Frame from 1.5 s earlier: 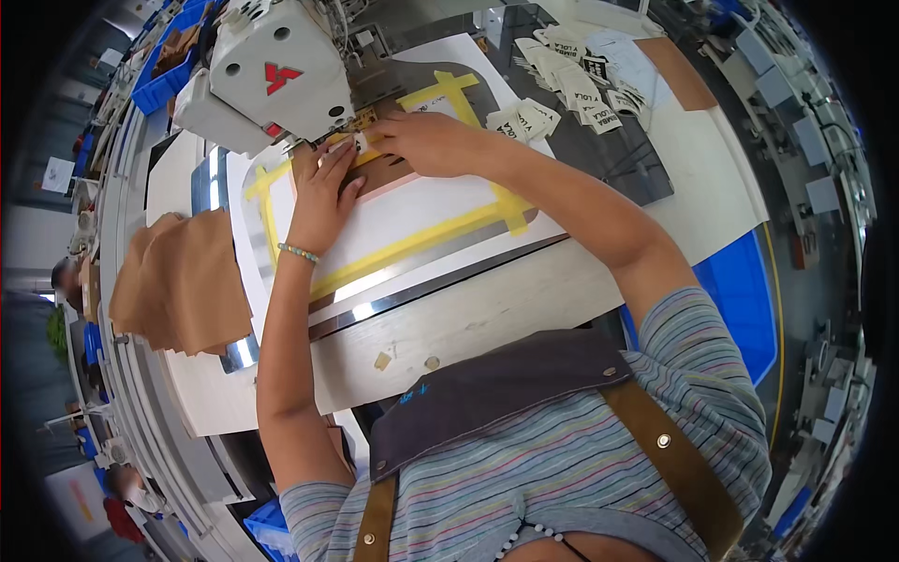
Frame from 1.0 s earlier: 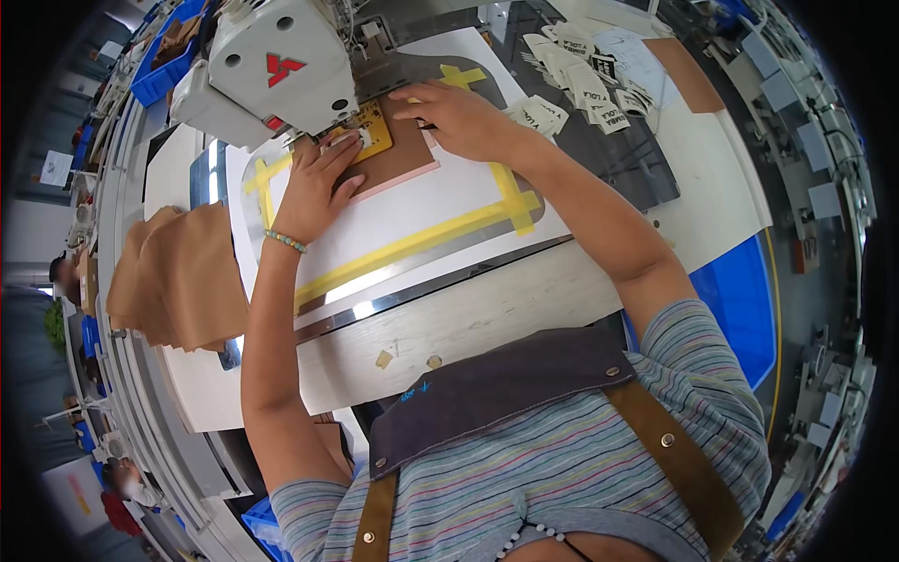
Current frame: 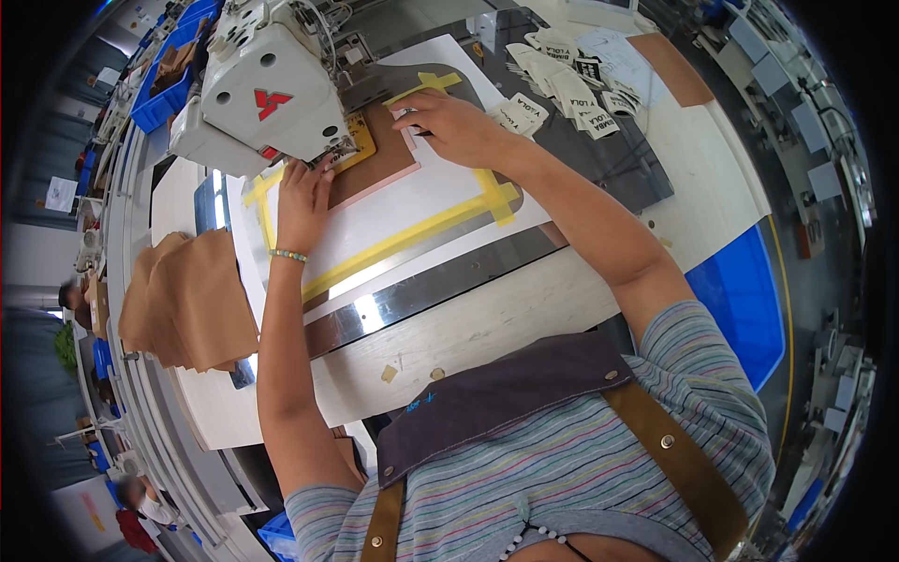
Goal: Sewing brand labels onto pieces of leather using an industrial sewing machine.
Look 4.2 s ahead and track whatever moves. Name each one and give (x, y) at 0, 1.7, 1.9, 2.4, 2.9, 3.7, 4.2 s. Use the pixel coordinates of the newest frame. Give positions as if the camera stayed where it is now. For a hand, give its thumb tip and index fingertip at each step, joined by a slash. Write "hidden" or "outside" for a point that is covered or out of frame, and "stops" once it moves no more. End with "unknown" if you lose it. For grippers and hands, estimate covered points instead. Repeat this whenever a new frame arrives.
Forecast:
brown leather piece: (368, 157) (325, 245) (310, 268) (286, 295) (208, 432) (259, 472) (259, 472)
black thread snips: (421, 133) (377, 291) (372, 297) (348, 199) (450, 145) (449, 158) (446, 165)
left hand: (333, 178)/(332, 160) (306, 247)/(326, 240) (307, 267)/(321, 255) (307, 285)/(287, 266) (245, 438)/(215, 469) (238, 389)/(222, 387) (251, 336)/(250, 330)
right hand: (424, 130)/(398, 129) (380, 270)/(367, 264) (362, 295)/(353, 280) (355, 210)/(356, 196) (436, 163)/(432, 145) (434, 174)/(428, 158) (432, 181)/(426, 164)

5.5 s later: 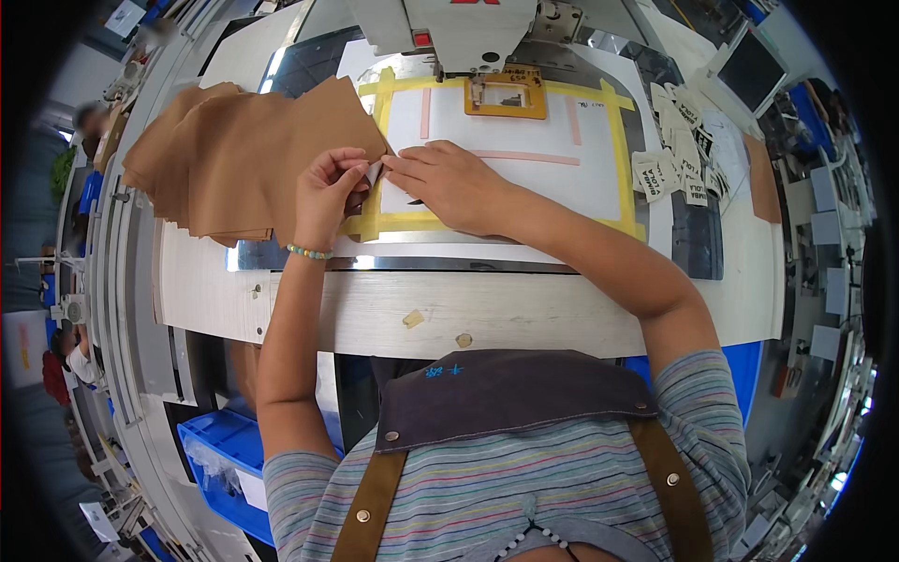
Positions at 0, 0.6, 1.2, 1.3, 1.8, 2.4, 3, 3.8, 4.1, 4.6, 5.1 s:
brown leather piece: (326, 143) (363, 123) (377, 128) (381, 126) (501, 117) (502, 117) (503, 117) (503, 118) (504, 115) (507, 119) (498, 120)
black thread snips: (419, 202) (435, 202) (439, 182) (451, 173) (558, 169) (567, 202) (574, 201) (572, 208) (570, 206) (566, 204) (684, 179)
left hand: (359, 165)/(360, 154) (414, 148)/(420, 131) (350, 220)/(355, 198) (346, 214)/(354, 193) (432, 152)/(445, 139) (424, 178)/(437, 146) (427, 181)/(440, 148) (427, 181)/(441, 148) (424, 181)/(438, 150) (417, 179)/(428, 151) (412, 179)/(425, 151)
right hand: (420, 192)/(390, 177) (444, 193)/(422, 181) (459, 168)/(449, 165) (469, 157)/(461, 154) (570, 160)/(565, 157) (573, 192)/(555, 160) (569, 188)/(558, 155) (573, 196)/(556, 165) (573, 195)/(557, 164) (568, 192)/(558, 164) (670, 180)/(679, 169)

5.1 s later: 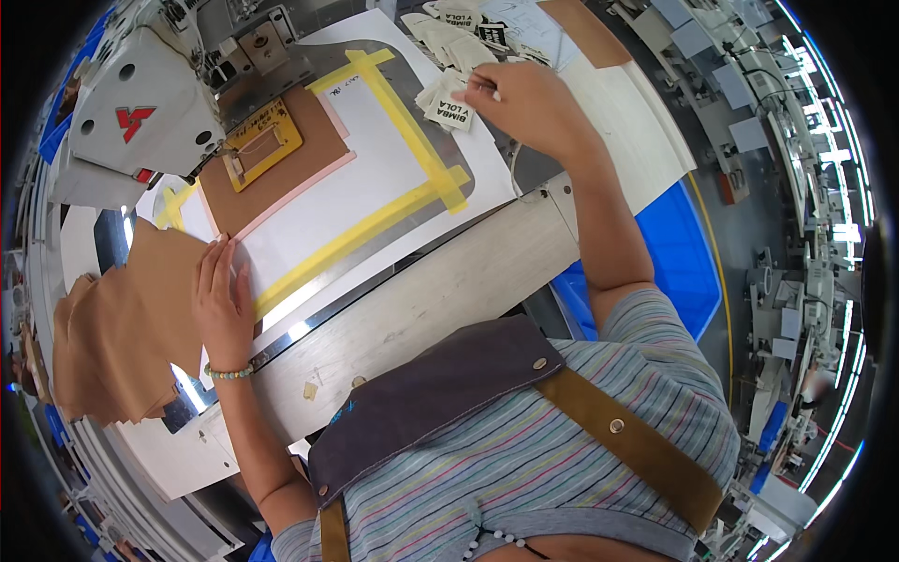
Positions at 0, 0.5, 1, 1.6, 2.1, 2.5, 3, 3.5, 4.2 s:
white brand label: (451, 111) (428, 80) (273, 149) (267, 143) (263, 146) (253, 159) (256, 154) (256, 152) (259, 131)
black thread snips: (485, 87) (462, 56) hidden hidden hidden (290, 162) (290, 159) (284, 158) hidden
left hand: (237, 269)/(230, 239) (236, 277)/(227, 248) (257, 231)/(251, 196) (259, 192)/(252, 162) (261, 193)/(252, 155) (255, 194)/(246, 164) (231, 228)/(225, 205) (231, 234)/(226, 213) (226, 234)/(221, 203)
right hand: (467, 99)/(475, 81) (438, 67)/(443, 55) (269, 130)/(271, 129) (298, 127)/(276, 129) (308, 137)/(276, 144) (284, 153)/(259, 158) (291, 143)/(257, 157) (296, 139)/(258, 156) (310, 108)/(279, 115)

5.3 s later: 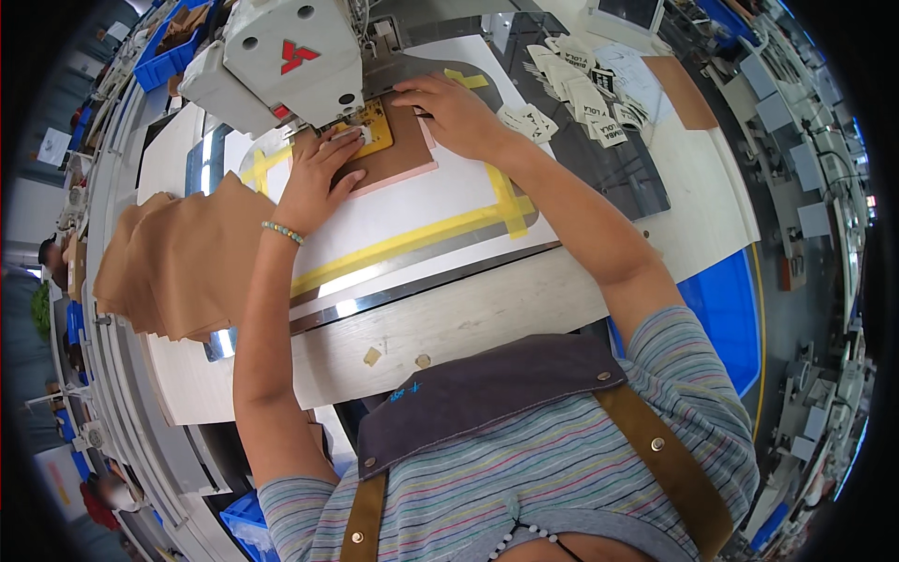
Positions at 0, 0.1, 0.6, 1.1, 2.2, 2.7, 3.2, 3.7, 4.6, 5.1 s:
brown leather piece: (382, 149) (382, 147) (384, 144) (368, 141) (385, 133) (313, 206) (294, 242) (211, 437) (255, 442) (255, 442)
brown leather piece: (230, 242) (230, 242) (230, 242) (230, 242) (230, 242) (230, 242) (230, 242) (230, 242) (246, 245) (260, 233)
white brand label: (353, 136) (352, 135) (353, 134) (336, 131) (380, 127) (309, 206) (283, 231) (213, 438) hidden hidden
black thread snips: (424, 115) (424, 114) (429, 108) (419, 111) (412, 159) (403, 156) (422, 148) (441, 142) (429, 164) (346, 238)
left hand: (356, 174)/(359, 141) (356, 174)/(359, 143) (356, 168)/(359, 141) (320, 157)/(318, 141) (342, 156)/(342, 147) (306, 252)/(304, 252) (275, 285)/(270, 287) (223, 458)/(209, 470) (277, 300)/(270, 277) (291, 274)/(290, 259)
right hand: (421, 120)/(396, 106) (421, 119)/(398, 105) (424, 109)/(403, 103) (425, 108)/(404, 103) (416, 158)/(408, 145) (396, 185)/(404, 160) (356, 180)/(363, 171) (423, 158)/(418, 141) (407, 184)/(399, 155) (352, 225)/(338, 217)

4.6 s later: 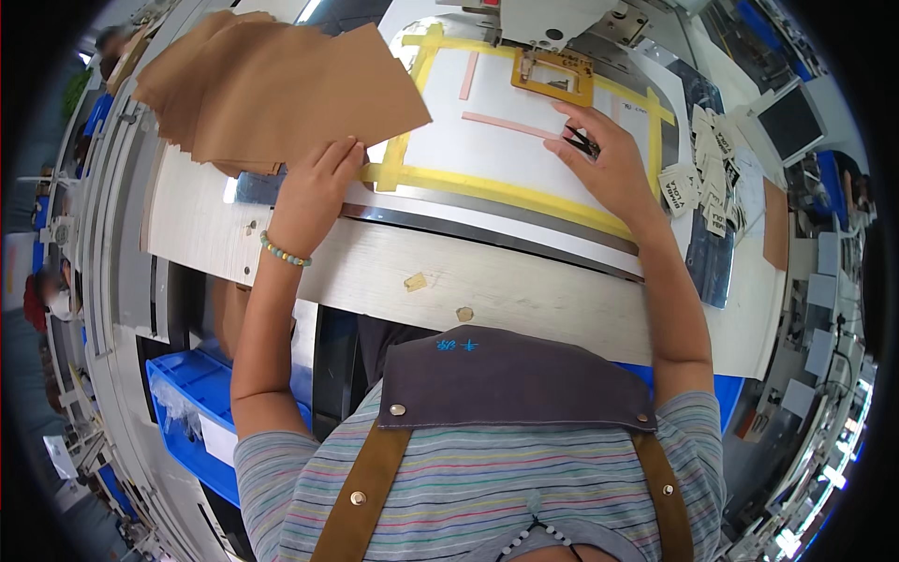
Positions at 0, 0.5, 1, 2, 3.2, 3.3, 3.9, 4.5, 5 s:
brown leather piece: (358, 96) (383, 93) (410, 83) (549, 103) (546, 96) (545, 96) (537, 98) (534, 100) (545, 99)
white brand label: hidden hidden hidden hidden hidden hidden hidden (681, 169) (697, 144)
black thread snips: (582, 142) (459, 153) (467, 155) (593, 176) (606, 196) (606, 198) (664, 178) (699, 177) (727, 162)
left hand: (344, 171)/(353, 144) (377, 153)/(387, 137) (353, 164)/(365, 141) (455, 124)/(474, 107) (463, 145)/(474, 103) (461, 144)/(475, 104) (459, 141)/(467, 104) (458, 141)/(466, 106) (510, 145)/(528, 115)
right hand: (553, 144)/(557, 115) (472, 144)/(463, 129) (497, 144)/(494, 142) (614, 176)/(612, 168) (597, 183)/(607, 148) (596, 185)/(606, 149) (651, 176)/(654, 147) (686, 172)/(697, 173) (706, 150)/(706, 151)

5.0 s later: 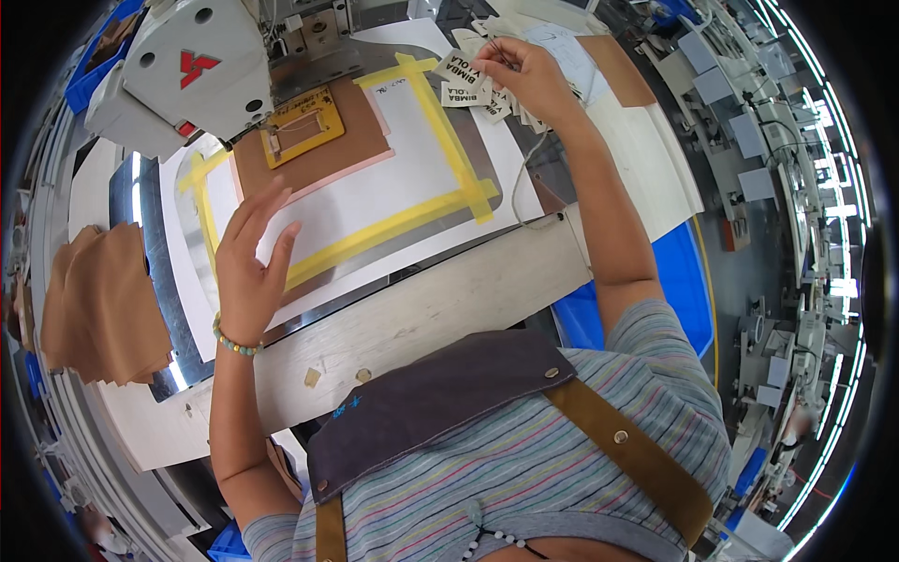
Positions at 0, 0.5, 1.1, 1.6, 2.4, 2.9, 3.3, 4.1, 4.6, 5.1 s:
brown leather piece: (312, 143) (312, 143) (325, 149) (319, 159) (302, 162) (295, 159) (293, 142) (297, 155) (292, 169) (300, 159)
white brand label: (462, 69) (322, 186) (304, 130) (300, 132) (294, 137) (287, 133) (289, 119) (278, 133) (266, 145) (268, 144)
black thread snips: (503, 59) (359, 149) (313, 95) (340, 147) (319, 148) (314, 146) (316, 147) (320, 150) (311, 160) (337, 111)
left hand: (290, 225)/(285, 189) (290, 187)/(303, 183) (295, 179)/(289, 145) (282, 172)/(285, 149) (243, 198)/(244, 172) (247, 191)/(247, 167) (245, 194)/(246, 169) (277, 181)/(274, 150) (272, 183)/(274, 151) (268, 179)/(274, 154)
right hand: (473, 67)/(477, 67) (339, 175)/(342, 166) (308, 115)/(312, 109) (346, 135)/(326, 132) (327, 137)/(298, 140) (324, 134)/(297, 138) (325, 120)/(294, 124) (327, 137)/(299, 133) (320, 149)/(290, 147) (339, 114)/(312, 107)

